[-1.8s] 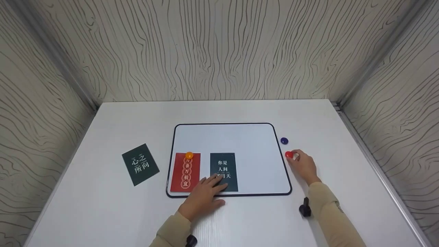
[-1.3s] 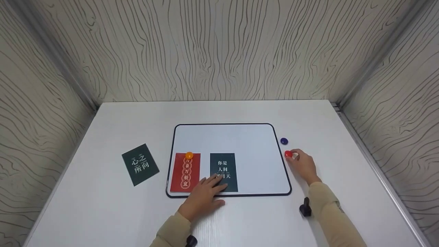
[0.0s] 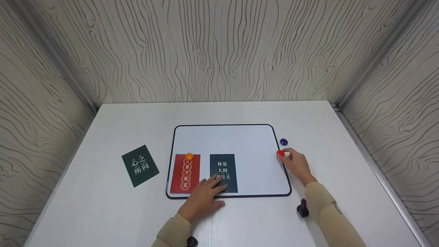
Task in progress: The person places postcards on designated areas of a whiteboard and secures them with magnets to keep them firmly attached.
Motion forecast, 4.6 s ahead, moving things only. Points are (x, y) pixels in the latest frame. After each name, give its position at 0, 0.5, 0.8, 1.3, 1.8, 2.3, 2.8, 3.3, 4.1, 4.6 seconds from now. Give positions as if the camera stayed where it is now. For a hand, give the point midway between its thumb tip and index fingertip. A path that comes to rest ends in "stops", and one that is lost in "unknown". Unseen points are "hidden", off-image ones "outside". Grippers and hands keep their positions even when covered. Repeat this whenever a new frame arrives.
red round magnet: (281, 154) (277, 153) (275, 152) (271, 152) (267, 153) (261, 153) (255, 153) (249, 155) (240, 156) (235, 156)
right hand: (285, 159) (282, 160) (280, 159) (277, 159) (272, 160) (266, 160) (260, 161) (255, 161) (245, 163) (240, 163)

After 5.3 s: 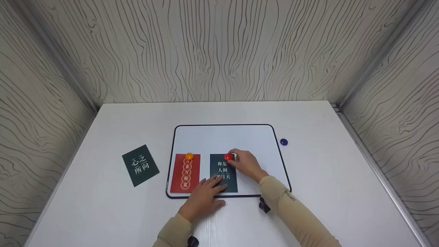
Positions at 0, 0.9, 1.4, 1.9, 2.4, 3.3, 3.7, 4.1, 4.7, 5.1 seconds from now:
right hand: (234, 164) (230, 162) (229, 161) (227, 162) (228, 162) (229, 160) (229, 161) (231, 162) (238, 167) (242, 172)

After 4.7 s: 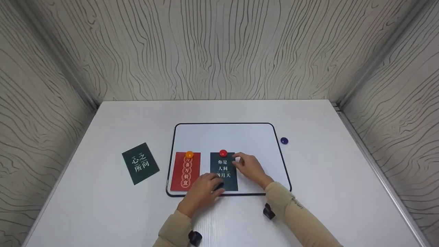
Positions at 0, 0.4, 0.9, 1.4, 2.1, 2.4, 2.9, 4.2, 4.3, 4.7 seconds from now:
left hand: (229, 191) (226, 188) (222, 186) (218, 184) (213, 182) (209, 182) (207, 178) (192, 169) (191, 169) (183, 168)
right hand: (238, 166) (242, 170) (250, 174) (261, 176) (272, 180) (277, 182) (278, 187) unknown

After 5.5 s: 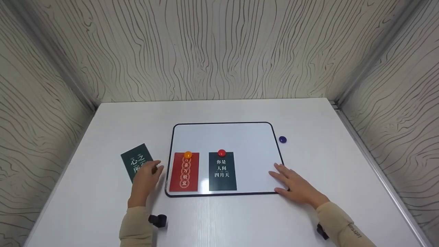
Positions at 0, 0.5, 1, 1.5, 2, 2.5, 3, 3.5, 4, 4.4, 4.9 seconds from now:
left hand: (168, 171) (160, 172) (149, 173) (139, 176) (137, 178) (139, 179) (138, 180) (132, 177) (132, 176) (132, 174) (135, 172)

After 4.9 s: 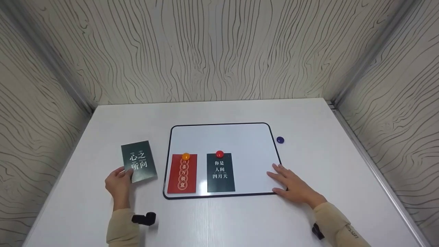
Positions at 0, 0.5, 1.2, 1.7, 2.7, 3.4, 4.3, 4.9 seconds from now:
dark green postcard with four large characters (心之所向): (139, 162) (147, 159) (158, 158) (163, 156) (173, 154) (186, 154) (199, 155) (207, 157)
left hand: (133, 175) (140, 172) (152, 170) (157, 169) (168, 166) (181, 166) (194, 166) (202, 168)

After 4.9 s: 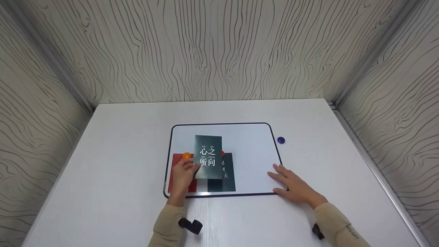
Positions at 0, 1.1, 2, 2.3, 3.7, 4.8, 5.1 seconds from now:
dark green postcard with four large characters (心之所向): (208, 157) (226, 161) (241, 166) (243, 167) (251, 170) stops
left hand: (203, 168) (220, 171) (236, 177) (239, 178) (247, 180) stops

